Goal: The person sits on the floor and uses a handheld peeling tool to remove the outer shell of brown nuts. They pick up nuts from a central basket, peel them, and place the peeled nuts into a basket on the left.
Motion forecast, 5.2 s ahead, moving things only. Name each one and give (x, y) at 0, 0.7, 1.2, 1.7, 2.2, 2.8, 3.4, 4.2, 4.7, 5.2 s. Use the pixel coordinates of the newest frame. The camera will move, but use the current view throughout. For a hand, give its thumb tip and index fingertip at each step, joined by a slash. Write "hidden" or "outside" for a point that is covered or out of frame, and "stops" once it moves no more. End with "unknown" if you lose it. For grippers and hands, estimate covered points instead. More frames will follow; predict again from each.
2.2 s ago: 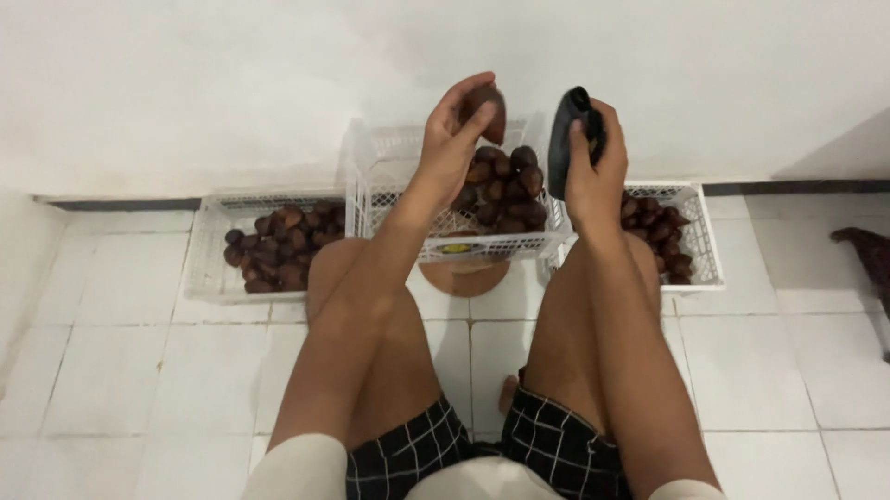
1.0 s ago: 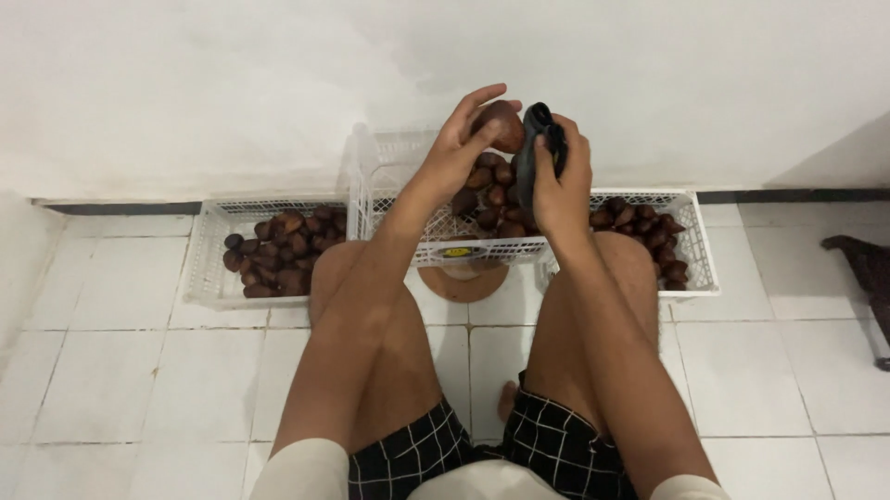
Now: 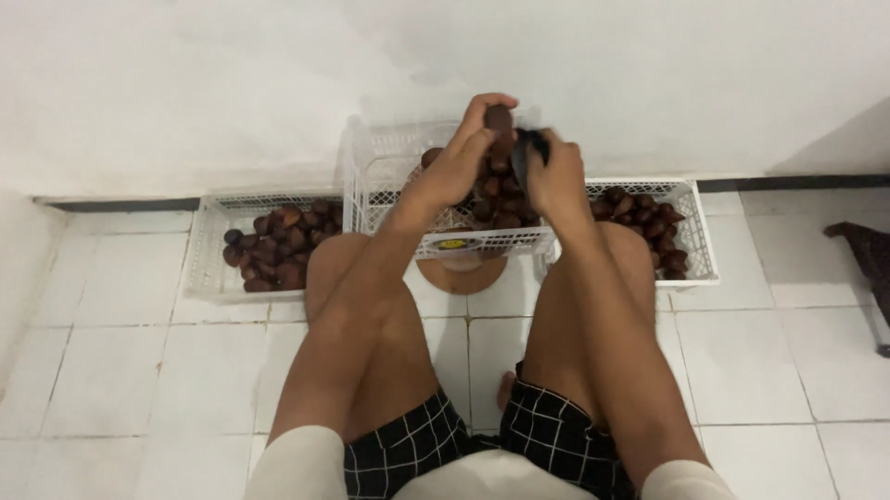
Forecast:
black folded scrubbing tool: (528, 154) (542, 135) (537, 156) (512, 164) (551, 135) (558, 126) (560, 129) (538, 150) (545, 143) (527, 147)
brown teardrop-shaped nut: (498, 126) (487, 132) (489, 121) (493, 112) (500, 120) (505, 128) (512, 132) (492, 146) (504, 130) (490, 156)
left hand: (483, 129)/(510, 105) (475, 106)/(495, 112) (478, 113)/(495, 97) (484, 112)/(489, 96) (495, 121)/(499, 93) (494, 99)/(488, 104) (512, 132)/(518, 98) (519, 171)/(525, 132) (507, 154)/(511, 107) (495, 178)/(494, 138)
right hand: (530, 152)/(530, 127) (551, 134)/(553, 104) (522, 160)/(539, 126) (521, 156)/(523, 117) (541, 151)/(549, 109) (560, 131)/(565, 91) (564, 127)/(572, 89) (539, 155)/(540, 120) (545, 148)/(539, 118) (528, 146)/(525, 116)

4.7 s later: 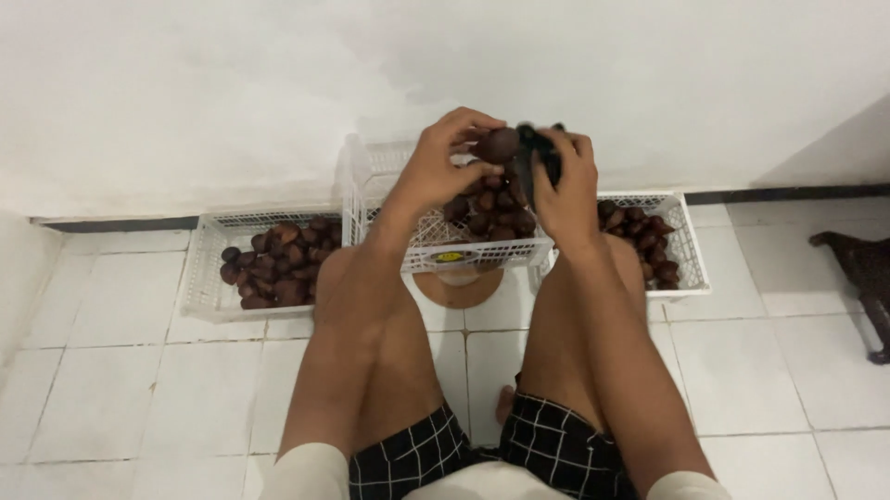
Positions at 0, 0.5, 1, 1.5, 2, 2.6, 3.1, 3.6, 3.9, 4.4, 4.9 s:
black folded scrubbing tool: (537, 157) (519, 161) (520, 163) (500, 161) (501, 146) (496, 155) (500, 155) (496, 160) (502, 159) (501, 165) (516, 146)
brown teardrop-shaped nut: (498, 144) (484, 169) (486, 183) (465, 176) (458, 165) (463, 174) (461, 168) (456, 174) (459, 169) (457, 170) (461, 157)
left hand: (501, 167)/(504, 123) (490, 190)/(488, 152) (495, 205)/(487, 169) (471, 198)/(471, 160) (474, 189)/(463, 150) (480, 192)/(475, 145) (472, 188)/(468, 144) (466, 189)/(466, 154) (468, 190)/(468, 145) (469, 188)/(462, 147) (467, 178)/(451, 146)
right hand: (537, 161)/(531, 133) (521, 160)/(517, 131) (518, 159)/(520, 137) (503, 147)/(503, 127) (509, 137)/(507, 117) (493, 144)/(496, 114) (499, 147)/(505, 123) (497, 149)/(501, 125) (499, 150)/(506, 127) (499, 157)/(509, 133) (516, 145)/(521, 117)

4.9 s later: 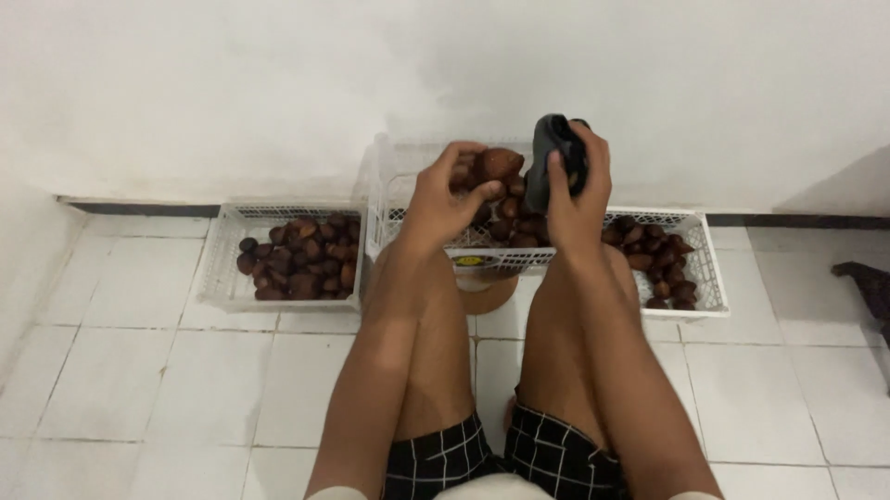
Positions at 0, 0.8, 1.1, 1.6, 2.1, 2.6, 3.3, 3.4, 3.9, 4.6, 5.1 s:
black folded scrubbing tool: (555, 157) (521, 179) (545, 173) (496, 199) (543, 169) (550, 175) (543, 185) (530, 194) (549, 186) (537, 194) (549, 187)
brown teardrop-shaped nut: (498, 164) (479, 175) (493, 168) (476, 171) (489, 185) (506, 185) (498, 180) (492, 196) (498, 181) (488, 190) (519, 172)
left hand: (503, 185)/(488, 153) (503, 188)/(501, 152) (492, 170)/(489, 145) (464, 161)/(490, 171) (469, 162)/(488, 185) (490, 171)/(505, 167) (481, 164)/(503, 192) (487, 170)/(502, 208) (487, 180)/(493, 174) (492, 205)/(504, 173) (495, 164)/(508, 157)
right hand: (556, 155)/(562, 128) (514, 198)/(516, 155) (527, 183)/(534, 147) (495, 214)/(488, 173) (531, 176)/(533, 143) (525, 170)/(534, 159) (538, 179)/(536, 150) (523, 187)/(522, 157) (552, 177)/(550, 153) (536, 187)/(530, 158) (557, 186)/(552, 149)

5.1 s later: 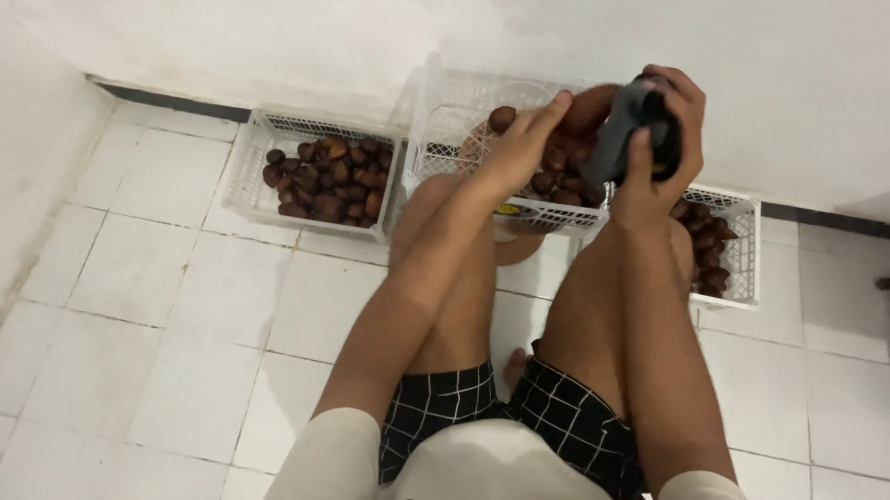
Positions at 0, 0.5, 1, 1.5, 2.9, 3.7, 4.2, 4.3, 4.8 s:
black folded scrubbing tool: (633, 132) (633, 124) (632, 126) (640, 149) (840, 208) (701, 200) (699, 196) (696, 196) (627, 167)
brown teardrop-shaped nut: (588, 112) (596, 109) (601, 107) (583, 126) (352, 164) (361, 200) (336, 204) (336, 204) hidden
left hand: (568, 98)/(577, 94) (570, 98)/(575, 108) (580, 126)/(592, 86) (572, 146)/(588, 108) (361, 167)/(364, 164) (354, 195)/(360, 188) (302, 149)/(310, 148) (296, 128)/(301, 128) (478, 98)/(475, 92)
right hand: (645, 131)/(646, 86) (641, 105)/(653, 82) (630, 113)/(643, 84) (641, 146)/(632, 108) (858, 202)/(885, 185) (703, 195)/(711, 166) (701, 195)/(703, 165) (699, 194)/(701, 165) (627, 170)/(632, 130)

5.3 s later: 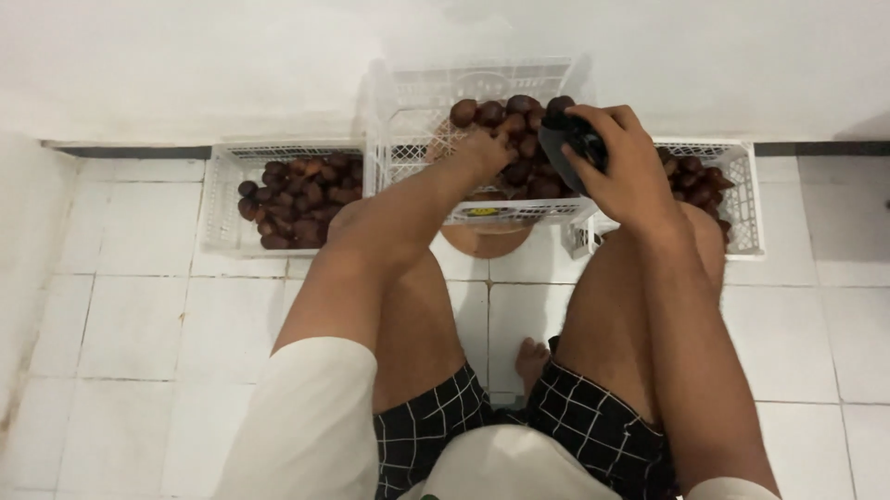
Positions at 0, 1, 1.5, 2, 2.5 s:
black folded scrubbing tool: (572, 144) (559, 142) (547, 141) (562, 103) (560, 101)
dark brown round nut: (493, 145) (526, 106) (527, 98) (525, 110) (510, 119)
left hand: (495, 170)/(511, 151) (518, 116)/(535, 71) (518, 118)/(528, 64) (524, 128)/(543, 82) (514, 133)/(525, 91)
right hand: (569, 152)/(567, 109) (572, 125)/(560, 97) (554, 136)/(539, 110) (582, 125)/(583, 70) (530, 133)/(564, 63)

